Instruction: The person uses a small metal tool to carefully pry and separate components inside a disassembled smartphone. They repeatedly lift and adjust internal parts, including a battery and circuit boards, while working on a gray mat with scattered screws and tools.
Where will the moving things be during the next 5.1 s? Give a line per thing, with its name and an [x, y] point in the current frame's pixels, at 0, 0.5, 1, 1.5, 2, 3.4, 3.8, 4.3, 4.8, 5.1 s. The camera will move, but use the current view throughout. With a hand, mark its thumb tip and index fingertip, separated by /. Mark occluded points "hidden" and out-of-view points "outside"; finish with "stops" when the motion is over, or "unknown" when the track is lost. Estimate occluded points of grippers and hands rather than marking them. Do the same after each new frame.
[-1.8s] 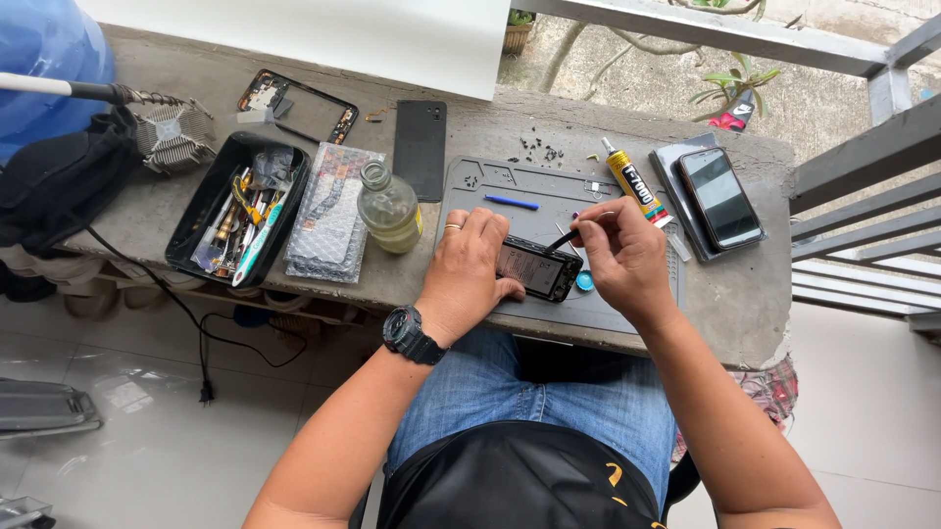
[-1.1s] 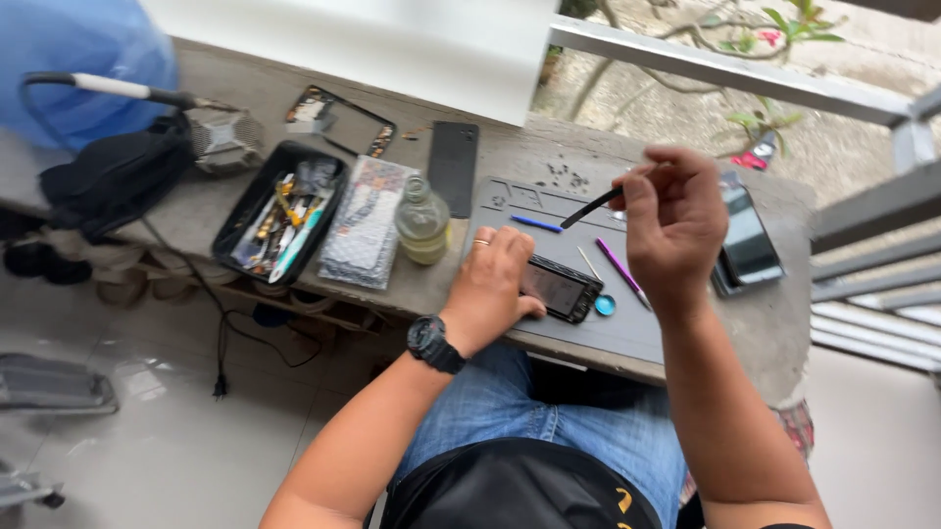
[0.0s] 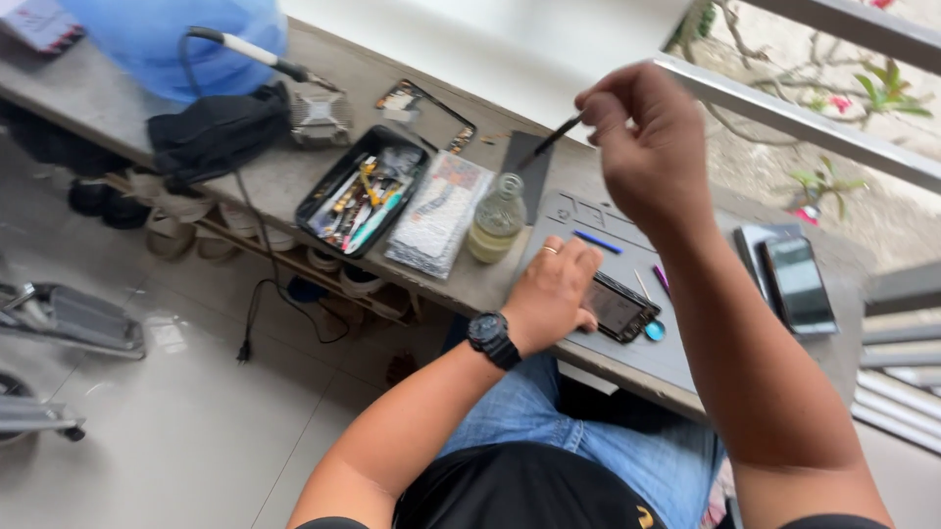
thin flat metal pry tool: [556, 137] [691, 300] [691, 308] [673, 300] [697, 310] [685, 329] [683, 332] [673, 329] [662, 323] [655, 320]
left hand: [595, 329]/[595, 267] [593, 345]/[594, 284] [596, 345]/[593, 286] [596, 345]/[594, 288] [597, 342]/[594, 288] [590, 322]/[590, 289] [614, 319]/[615, 302] [619, 318]/[611, 303] [615, 307]/[613, 299] [616, 308]/[612, 301]
right hand: [594, 101]/[586, 103] [740, 293]/[730, 295] [727, 302]/[720, 305] [691, 293]/[684, 288] [681, 307]/[679, 301] [661, 312]/[658, 311] [660, 323]/[659, 318] [661, 322]/[658, 320] [668, 333]/[668, 327] [655, 326]/[656, 322]

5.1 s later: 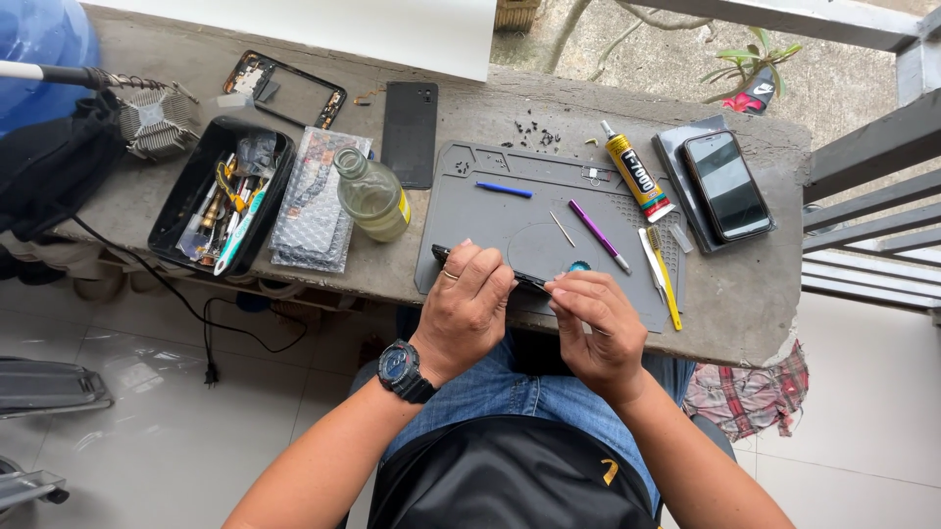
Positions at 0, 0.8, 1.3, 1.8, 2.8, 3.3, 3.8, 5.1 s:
thin flat metal pry tool: [548, 291] [550, 293] [567, 300] [569, 295] [569, 284] [568, 285] [565, 286] [560, 283]
right hand: [550, 298]/[549, 294] [544, 297]/[543, 292] [545, 284]/[543, 283] [543, 277]/[538, 274] stops

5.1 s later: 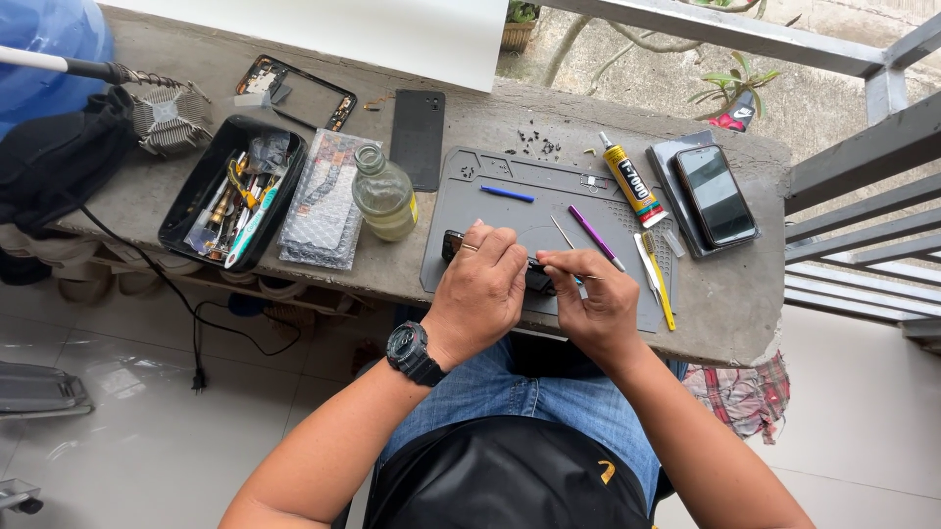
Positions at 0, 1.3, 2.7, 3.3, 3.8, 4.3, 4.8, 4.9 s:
thin flat metal pry tool: [563, 273] [563, 274] [540, 266] stops
left hand: [522, 263]/[518, 265] [486, 260]/[490, 245] [484, 261]/[491, 253] [474, 264]/[491, 254] stops
right hand: [549, 264]/[546, 264] [546, 266]/[539, 270] [520, 256]/[516, 257] [528, 257]/[521, 255] [518, 253]/[513, 250] [521, 255]/[515, 254] [524, 257]/[520, 256] [528, 259]/[523, 259]

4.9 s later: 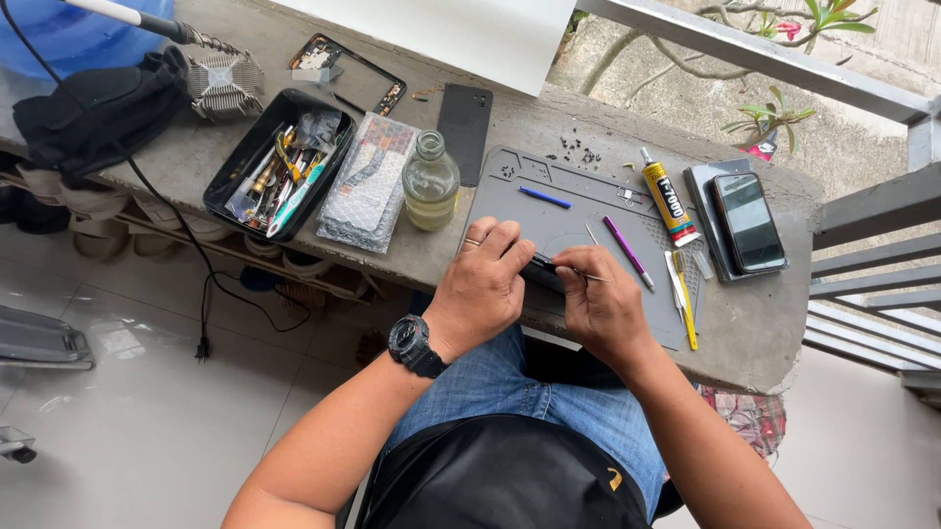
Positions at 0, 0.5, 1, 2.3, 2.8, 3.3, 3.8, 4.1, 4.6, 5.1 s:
disassembled smartphone with exposed battery: [525, 264] [528, 265] [534, 262] [507, 257] [505, 260] [502, 260] [507, 270] [500, 274] stops
thin flat metal pry tool: [575, 272] [562, 262] [582, 240] [531, 291] [526, 297] [518, 299] [527, 308] [516, 304] [511, 308] [516, 316]
left hand: [506, 269]/[524, 262] [511, 270]/[527, 262] [512, 259]/[535, 239] [519, 262]/[503, 207] [519, 265]/[511, 211] [511, 267]/[505, 215] [512, 285]/[510, 234] [503, 284]/[511, 242] [501, 288]/[513, 246] [505, 294]/[512, 246]
right hand: [561, 265]/[557, 265] [556, 261]/[555, 264] [564, 237]/[562, 241] [534, 291]/[533, 279] [523, 294]/[519, 293] [522, 296]/[517, 294] [521, 327]/[534, 310] [505, 332]/[507, 327] [501, 335]/[501, 331] [500, 337]/[501, 335]

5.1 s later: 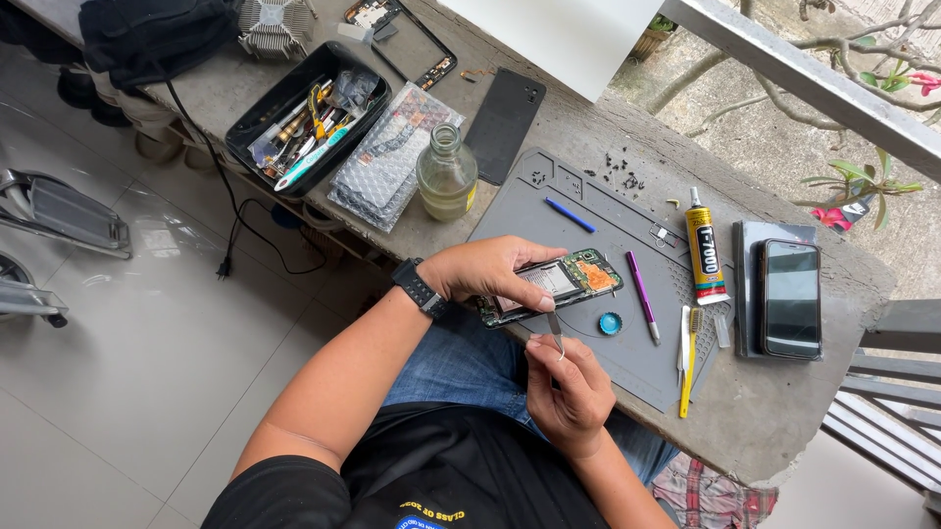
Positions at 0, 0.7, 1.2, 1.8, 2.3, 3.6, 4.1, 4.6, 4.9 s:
disassembled smartphone with exposed battery: [550, 287] [553, 290] [561, 259] [588, 252] [578, 272] stops
thin flat metal pry tool: [556, 332] [563, 342] [585, 329] [657, 304] [625, 300] [612, 300] [611, 298] [625, 300] [634, 301]
left hand: [550, 304]/[568, 252] [554, 310]/[571, 251] [570, 275]/[559, 213] [595, 280]/[567, 232] [573, 279]/[574, 273] [565, 282]/[572, 284] stops
right hand: [533, 348]/[535, 347] [545, 345]/[547, 340] [573, 312]/[590, 303] [640, 281]/[636, 277] [608, 287]/[605, 286] [612, 295]/[611, 297] [605, 289]/[605, 298] [601, 291]/[590, 293] [617, 288]/[609, 288]

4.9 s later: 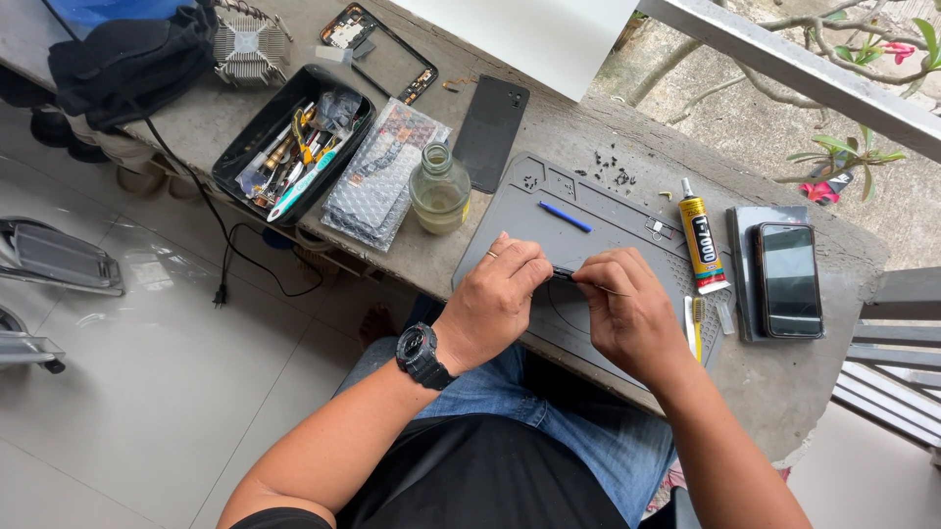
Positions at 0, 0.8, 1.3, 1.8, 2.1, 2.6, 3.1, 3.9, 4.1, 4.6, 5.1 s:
disassembled smartphone with exposed battery: [547, 270] [555, 272] [557, 274] [565, 248] [554, 247] [551, 248] [547, 245] [555, 247] [549, 250] [546, 264] [540, 269]
thin flat metal pry tool: [601, 288] [604, 265] [619, 288] [636, 315] [626, 304] [626, 294] [621, 293] [623, 267] [606, 279] [584, 287] [580, 287]
left hand: [528, 275]/[548, 276] [532, 278]/[554, 278] [535, 281]/[553, 280] [571, 282]/[509, 215] [583, 252]/[511, 187] [572, 250]/[515, 185] [567, 248]/[518, 182] [518, 195]/[575, 194] [520, 194]/[597, 233] [524, 190]/[592, 243] [521, 189]/[586, 247]
right hand: [584, 276]/[576, 277] [591, 284]/[585, 285] [592, 288]/[583, 288] [609, 278]/[601, 276] [603, 277]/[595, 270] [610, 271]/[597, 267] [604, 269]/[594, 265] [630, 263]/[634, 262] [609, 283]/[616, 279] [599, 286]/[580, 297] [588, 288]/[572, 300]

